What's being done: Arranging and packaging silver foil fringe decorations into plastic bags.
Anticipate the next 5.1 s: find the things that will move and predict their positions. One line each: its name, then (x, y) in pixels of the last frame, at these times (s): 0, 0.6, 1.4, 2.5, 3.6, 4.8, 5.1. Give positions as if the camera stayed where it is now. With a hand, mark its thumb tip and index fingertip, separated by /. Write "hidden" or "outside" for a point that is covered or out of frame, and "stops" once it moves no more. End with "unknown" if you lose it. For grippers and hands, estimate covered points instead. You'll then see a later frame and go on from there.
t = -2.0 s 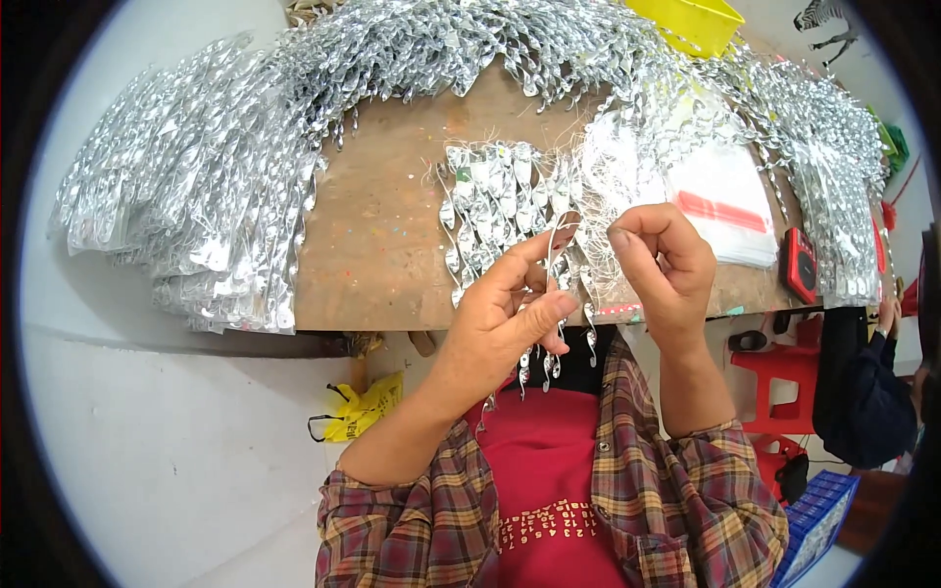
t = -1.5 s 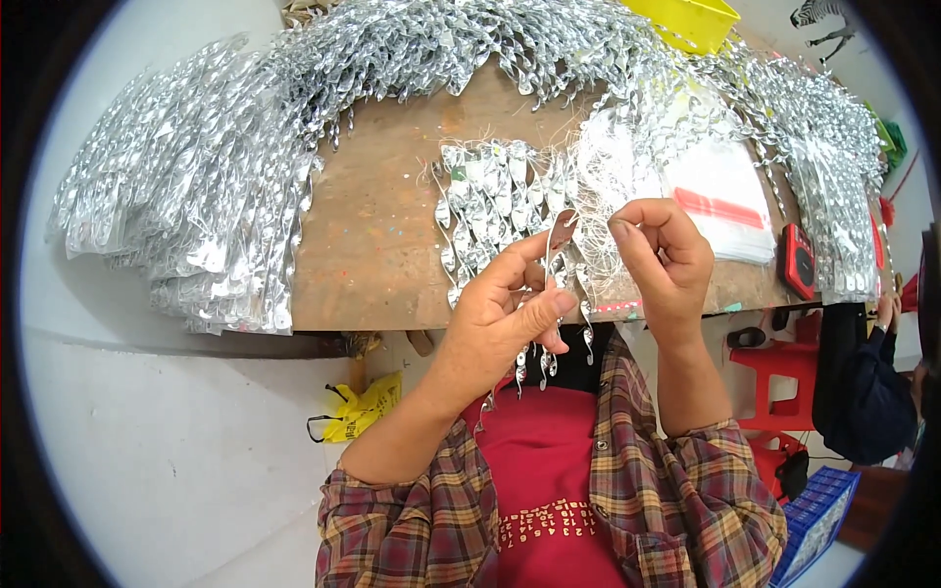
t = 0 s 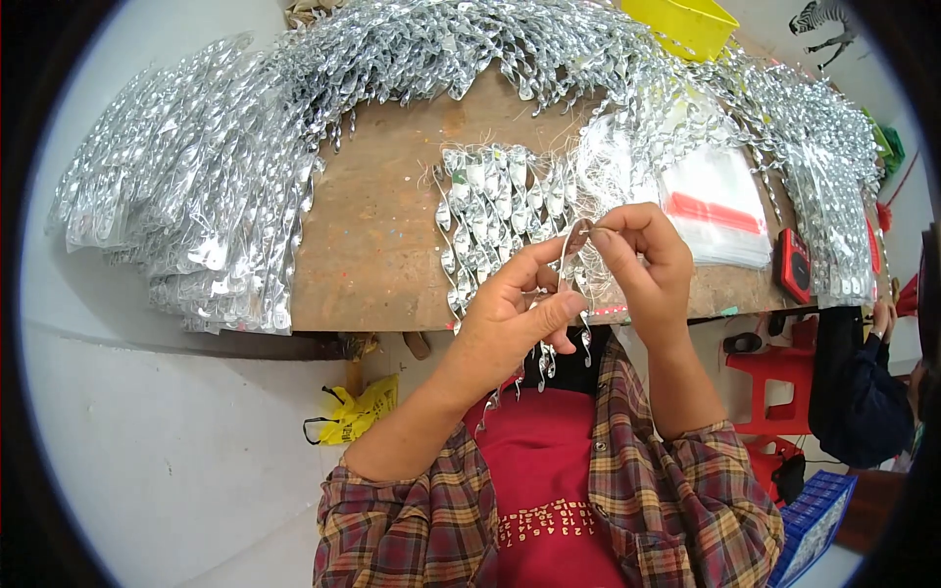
twisted silver foil strip: (520, 320) (530, 329) (541, 340) (505, 342) hidden hidden hidden
thin white string: (568, 237) (579, 251) (615, 243) (609, 246) (610, 259) (580, 274) (576, 271)
left hand: (577, 299)/(572, 242) (560, 254)/(567, 251) (603, 255)/(599, 230) (544, 296)/(540, 277) (585, 278)/(597, 267) (569, 283)/(574, 271) (560, 277)/(568, 267)
right hand: (598, 238)/(603, 228) (602, 240)/(598, 236) (626, 222)/(618, 221) (663, 206)/(655, 210) (632, 243)/(626, 237) (593, 274)/(589, 268) (590, 276)/(585, 270)

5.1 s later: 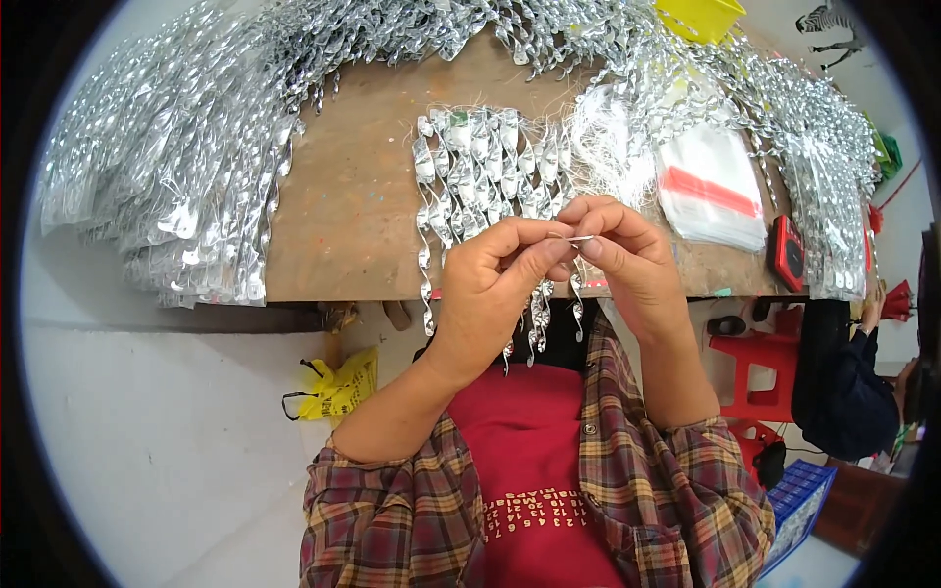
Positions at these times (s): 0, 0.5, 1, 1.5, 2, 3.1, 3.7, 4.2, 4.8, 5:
thin white string: (575, 238) (572, 238) (585, 239) (570, 235) (573, 242) (575, 249) (581, 256) (583, 257) (583, 235) (584, 240)
left hand: (557, 244)/(566, 234) (558, 239)/(565, 239) (570, 257)/(575, 249) (553, 241)/(560, 232) (561, 251)/(564, 252) (564, 249)/(566, 249) (566, 255)/(567, 253) (571, 258)/(570, 256) (563, 250)/(564, 245) (568, 251)/(569, 246)
right hand: (589, 245)/(584, 238) (584, 254)/(581, 247) (601, 227)/(599, 218) (581, 245)/(575, 234) (597, 236)/(583, 228) (585, 249)/(585, 245) (587, 257)/(583, 244) (593, 260)/(592, 251) (595, 248)/(585, 217) (582, 256)/(573, 226)

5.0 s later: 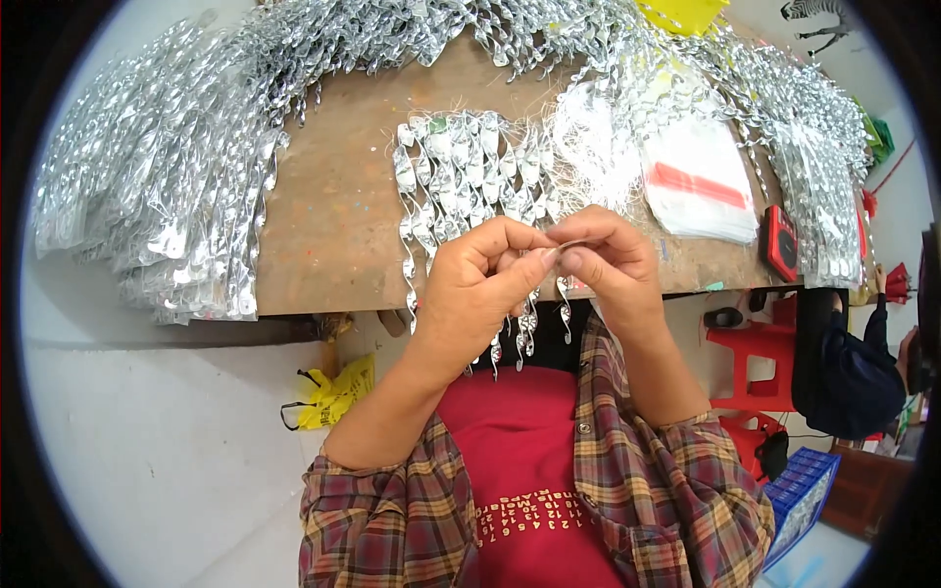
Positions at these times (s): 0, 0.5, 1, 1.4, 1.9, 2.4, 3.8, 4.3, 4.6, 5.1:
thin white string: (565, 244) (564, 211) hidden hidden hidden hidden hidden hidden hidden hidden
bunch of twisted silver foil strips: (469, 213) (469, 213) (469, 213) (469, 213) (469, 213) (493, 252) (538, 213) (505, 220) (497, 237) (497, 237)
clear plastic bag with red strip: hidden hidden hidden hidden hidden hidden hidden (680, 180) (688, 173) (819, 158)
left hand: (548, 256)/(550, 250) (548, 267)/(563, 252) (445, 156)/(448, 141) (455, 175)/(434, 146) (432, 225)/(412, 200) (492, 285)/(457, 229) (475, 257)/(451, 219) (447, 255)/(427, 219) (462, 256)/(442, 219) (458, 252)/(435, 209)
right hand: (563, 260)/(554, 230) (592, 164)/(594, 168) (603, 178)/(597, 170) (570, 260)/(569, 249) (561, 258)/(561, 238) (542, 289)/(542, 268) (538, 261)/(531, 227) (674, 158)/(683, 148) (693, 146)/(696, 147) (858, 165)/(855, 162)

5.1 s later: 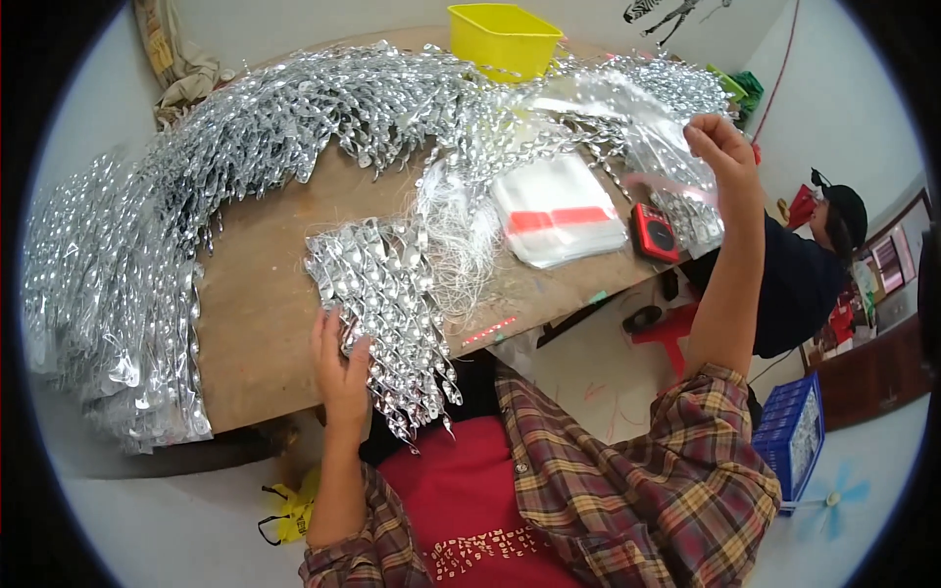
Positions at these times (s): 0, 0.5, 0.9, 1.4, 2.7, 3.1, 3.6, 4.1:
clear plastic bag with red strip: (647, 147) (468, 255) (461, 254) (409, 282) (366, 271) (322, 344) (365, 160) (643, 321)
left hand: (362, 341)/(335, 310) (474, 306)/(437, 256) (421, 285)/(420, 269) (390, 331)/(389, 337) (383, 293)/(369, 283) (290, 238)/(306, 191) unknown
right hand: (686, 133)/(683, 132) (507, 226)/(508, 222) (485, 246)/(489, 230) (439, 315)/(436, 292) (475, 363)/(468, 284) (458, 329)/(453, 349) (481, 145)/(502, 148) unknown

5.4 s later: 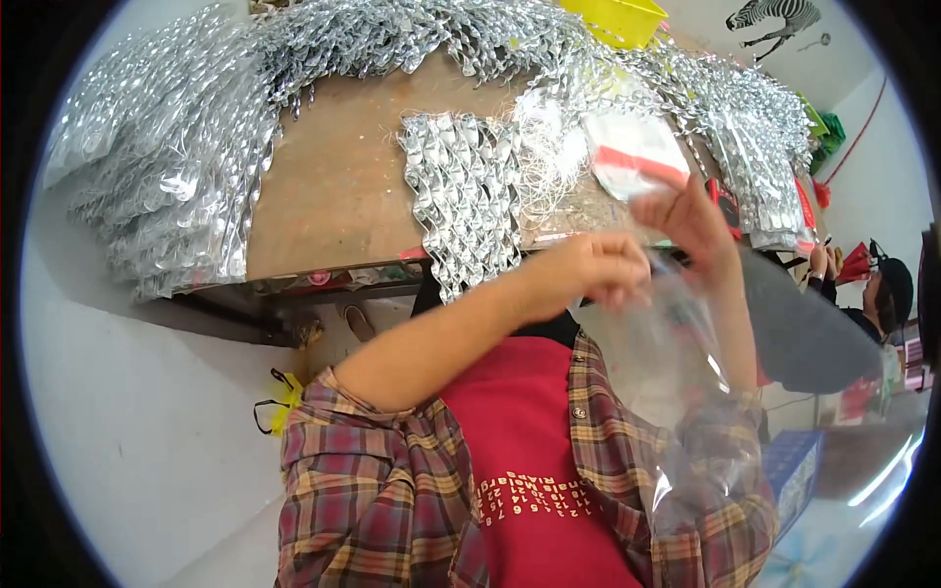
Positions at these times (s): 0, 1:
clear plastic bag with red strip: (684, 390) (558, 444)
left hand: (632, 268)/(634, 272) (436, 367)/(434, 362)
right hand: (693, 173)/(644, 178) (548, 347)/(546, 346)

